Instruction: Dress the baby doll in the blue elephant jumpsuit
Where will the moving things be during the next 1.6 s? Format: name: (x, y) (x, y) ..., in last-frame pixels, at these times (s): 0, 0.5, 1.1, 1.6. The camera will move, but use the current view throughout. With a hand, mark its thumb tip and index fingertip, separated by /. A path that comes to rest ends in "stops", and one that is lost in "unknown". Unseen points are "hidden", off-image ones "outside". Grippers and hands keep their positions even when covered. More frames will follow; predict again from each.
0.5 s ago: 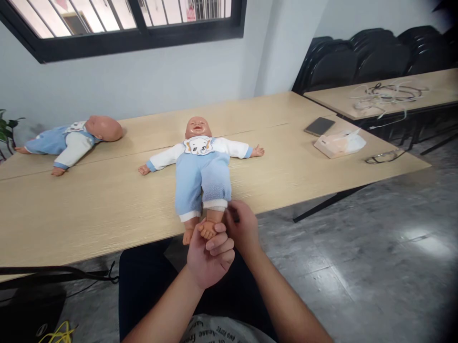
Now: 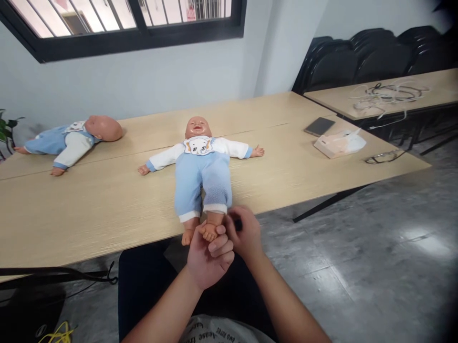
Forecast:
left hand: (208, 221)/(217, 232) (213, 222)/(223, 232) (171, 233)/(181, 226) (184, 208)/(198, 208)
right hand: (228, 216)/(227, 213) (228, 217)/(226, 217) (229, 229)/(237, 204) (215, 219)/(220, 199)

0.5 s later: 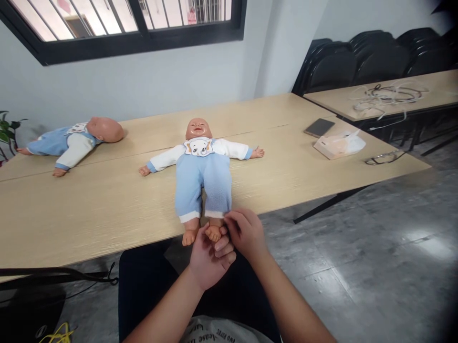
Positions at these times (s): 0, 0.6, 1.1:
left hand: (214, 222)/(224, 232) (172, 233)/(181, 227) (185, 209)/(198, 209)
right hand: (228, 218)/(226, 218) (229, 230)/(238, 204) (215, 219)/(220, 199)

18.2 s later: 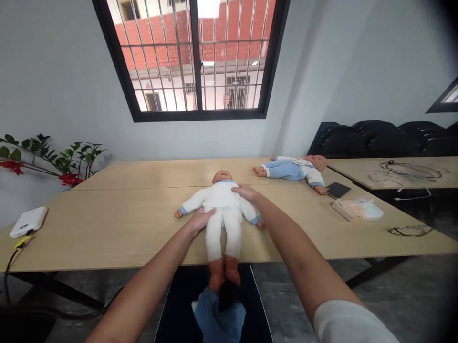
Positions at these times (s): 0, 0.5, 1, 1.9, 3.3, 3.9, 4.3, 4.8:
baby doll with white top: (223, 203) (221, 196) (220, 189) stops
blue elephant jumpsuit: (218, 319) (218, 319) outside (209, 229) (222, 212) (231, 206) (234, 237) (240, 224)
right hand: (231, 189)/(233, 190) outside outside (227, 198)/(225, 203) (240, 284)/(237, 261) (277, 189)/(274, 195) (318, 163)/(303, 152) (249, 167)/(245, 162)

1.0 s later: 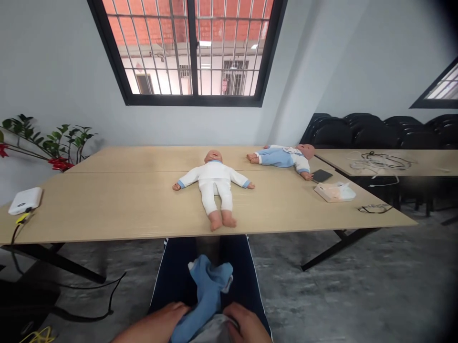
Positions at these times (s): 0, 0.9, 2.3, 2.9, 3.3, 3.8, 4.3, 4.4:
blue elephant jumpsuit: (208, 293) (205, 200) (217, 188) (225, 183) (227, 198) (233, 199) (224, 193) (223, 192)
left hand: outside/(196, 315) (193, 159)/(193, 165) (210, 169)/(210, 163) (207, 168)/(207, 157) (200, 141)/(193, 128) (218, 165)/(225, 163) unknown
right hand: (228, 325)/(219, 321) (222, 172)/(220, 177) (230, 228)/(229, 212) (266, 166)/(263, 171) (297, 133)/(287, 126) (243, 147)/(239, 143) (230, 153)/(230, 148) (232, 155)/(233, 149)

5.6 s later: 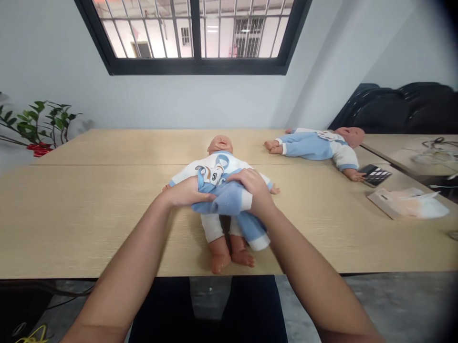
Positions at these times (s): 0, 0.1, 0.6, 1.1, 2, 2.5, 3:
blue elephant jumpsuit: (228, 198) (226, 197) (222, 196) (224, 190) (233, 197) (252, 250) (250, 274)
left hand: (218, 194)/(222, 175) (218, 186)/(222, 173) (220, 189)/(222, 174) (235, 201)/(235, 173) (208, 197)/(220, 173) (227, 238)/(239, 239) (224, 278)/(243, 276)
right hand: (232, 191)/(226, 184) (231, 194)/(224, 181) (233, 188)/(225, 166) (230, 189)/(228, 162) (255, 181)/(243, 187) (214, 186)/(217, 195) unknown

